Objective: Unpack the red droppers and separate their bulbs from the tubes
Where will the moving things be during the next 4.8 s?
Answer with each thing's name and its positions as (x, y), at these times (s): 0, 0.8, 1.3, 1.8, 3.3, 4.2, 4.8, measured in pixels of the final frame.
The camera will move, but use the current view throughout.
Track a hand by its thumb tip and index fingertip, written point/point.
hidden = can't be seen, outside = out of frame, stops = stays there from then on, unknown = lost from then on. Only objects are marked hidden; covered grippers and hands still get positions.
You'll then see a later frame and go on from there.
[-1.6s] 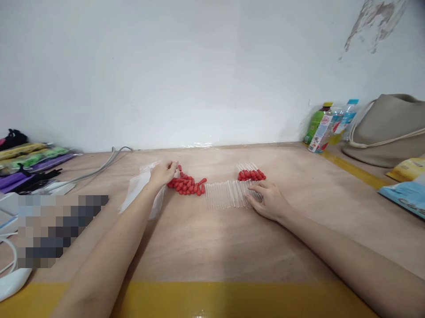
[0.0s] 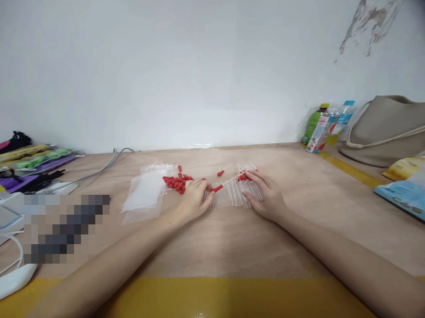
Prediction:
red dropper bulb: (218, 188) (220, 207) (220, 211) (200, 181) hidden hidden hidden
clear dropper tube: (232, 179) (226, 205) (226, 209) (239, 180) hidden hidden hidden
red dropper bulb: (220, 173) (209, 164) (209, 164) (209, 164) (211, 162) (217, 204) (219, 208)
clear dropper tube: hidden (219, 163) (219, 163) (219, 163) (218, 161) (227, 204) (225, 208)
left hand: (213, 192)/(213, 192) (222, 206)/(225, 203) (221, 209)/(224, 208) (196, 182)/(199, 180) (213, 163)/(211, 159) (219, 208)/(222, 199) (220, 211)/(223, 208)
right hand: (247, 192)/(246, 174) (230, 207)/(224, 203) (233, 211)/(225, 210) (251, 186)/(245, 180) (243, 191)/(242, 189) (232, 206)/(228, 202) (231, 211)/(226, 210)

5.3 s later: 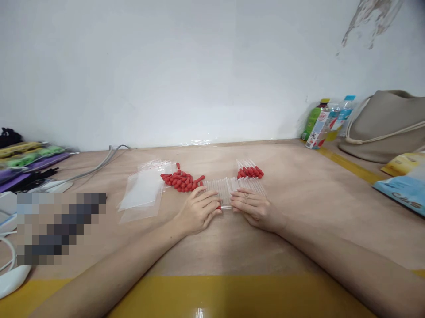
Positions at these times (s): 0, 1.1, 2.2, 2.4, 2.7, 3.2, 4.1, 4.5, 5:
red dropper bulb: (218, 208) (174, 167) hidden hidden hidden hidden hidden hidden hidden
clear dropper tube: (226, 208) (254, 184) hidden hidden hidden hidden hidden hidden hidden
red dropper bulb: hidden hidden (239, 167) (233, 163) (215, 193) (216, 201) (221, 207) (220, 209) (198, 184)
clear dropper tube: hidden hidden hidden (236, 156) (230, 188) (227, 202) (225, 206) (226, 209) (255, 176)
left hand: (217, 210)/(220, 208) (184, 168)/(180, 169) (244, 167)/(238, 173) (233, 165)/(231, 170) (211, 196)/(211, 195) (217, 207)/(219, 196) (221, 208)/(224, 207) (218, 209)/(221, 209) (195, 191)/(201, 184)
right hand: (239, 209)/(229, 208) (253, 187)/(252, 182) (262, 175)/(261, 184) (264, 175)/(261, 177) (246, 193)/(247, 171) (232, 203)/(226, 200) (232, 210)/(223, 208) (238, 211)/(227, 208) (262, 181)/(257, 176)

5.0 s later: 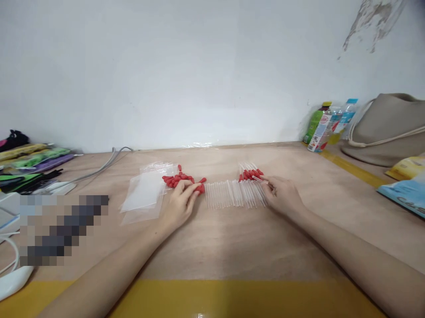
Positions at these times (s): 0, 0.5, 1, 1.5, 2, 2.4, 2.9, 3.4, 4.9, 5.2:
red dropper bulb: (200, 186) (170, 171) hidden hidden hidden hidden hidden hidden hidden hidden
red dropper bulb: hidden hidden hidden hidden hidden (249, 167) (213, 198) (218, 206) (175, 172) hidden
clear dropper tube: hidden hidden hidden hidden hidden hidden (229, 194) (228, 206) (255, 185) (253, 188)
left hand: (197, 193)/(203, 186) (172, 175)/(167, 171) (189, 176)/(187, 178) (222, 174)/(219, 175) (258, 175)/(250, 172) (253, 168)/(250, 169) (210, 201)/(214, 198) (222, 212)/(226, 201) (178, 176)/(180, 169) (175, 168)/(171, 164)
right hand: (264, 184)/(259, 179) (258, 190)/(253, 184) (255, 190)/(252, 190) (260, 184)/(257, 187) (263, 180)/(261, 185) (263, 180)/(261, 186) (243, 201)/(240, 181) (235, 207)/(228, 204) (259, 187)/(255, 184) (252, 190)/(251, 188)

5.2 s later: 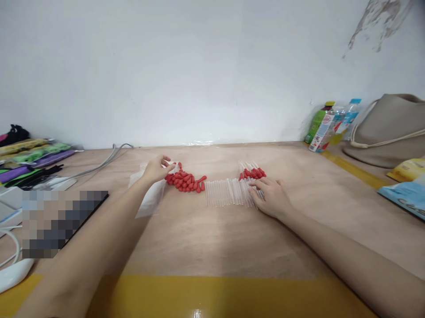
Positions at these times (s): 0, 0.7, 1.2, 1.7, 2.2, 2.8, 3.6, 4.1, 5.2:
red dropper bulb: hidden hidden hidden (216, 177) (219, 203) (220, 208) (192, 177) (176, 165) hidden
clear dropper tube: hidden hidden hidden (228, 170) (227, 203) (225, 207) (246, 177) (235, 185) hidden
left hand: (175, 165)/(170, 162) (214, 170)/(211, 170) (239, 173)/(233, 175) (215, 179)/(214, 182) (215, 208)/(218, 202) (221, 210)/(223, 206) (190, 180)/(194, 173) (179, 165)/(175, 163) (204, 194)/(200, 196)
right hand: (252, 189)/(250, 187) (254, 185)/(252, 188) (255, 184)/(255, 190) (253, 186)/(252, 179) (234, 204)/(227, 201) (231, 211)/(222, 206) (254, 184)/(249, 177) (238, 185)/(234, 184) (256, 169)/(258, 173)

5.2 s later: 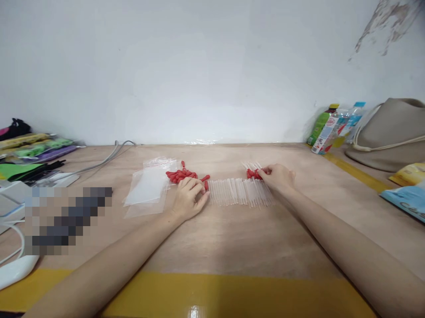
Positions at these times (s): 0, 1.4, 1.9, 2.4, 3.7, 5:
red dropper bulb: (265, 172) (232, 204) (265, 172) (268, 181) hidden (272, 184)
clear dropper tube: (257, 165) (225, 203) (212, 185) (210, 188) hidden hidden
red dropper bulb: hidden hidden hidden hidden (255, 165) (235, 206)
clear dropper tube: hidden hidden hidden hidden (245, 154) (228, 205)
left hand: (208, 192)/(204, 195) (221, 203)/(221, 202) (205, 193)/(212, 183) (207, 189)/(210, 190) (213, 199)/(217, 189) (221, 207)/(226, 203)
right hand: (259, 170)/(260, 173) (234, 203)/(230, 202) (262, 176)/(259, 172) (269, 183)/(271, 184) (257, 167)/(258, 173) (235, 207)/(234, 204)

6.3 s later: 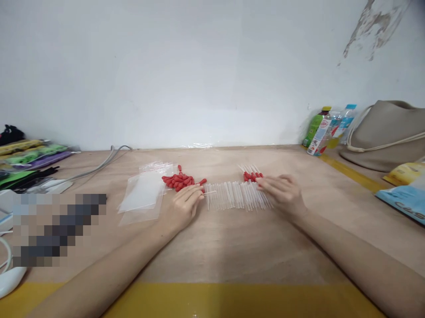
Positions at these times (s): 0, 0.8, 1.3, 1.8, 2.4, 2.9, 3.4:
red dropper bulb: (260, 184) (273, 183) stops
clear dropper with red bulb: hidden hidden hidden (261, 176) (237, 185) (231, 195) (230, 200)
left hand: (205, 198)/(209, 195) (214, 201)/(217, 197) (220, 210)/(220, 195) (216, 204)/(218, 191) (217, 194)/(222, 179) (222, 198)/(225, 193) (224, 203)/(225, 200)
right hand: (259, 189)/(254, 184) (271, 184)/(271, 183) (270, 177)/(270, 178) (260, 175)/(263, 177) (246, 188)/(243, 185) (233, 202)/(230, 185) (233, 202)/(225, 198)

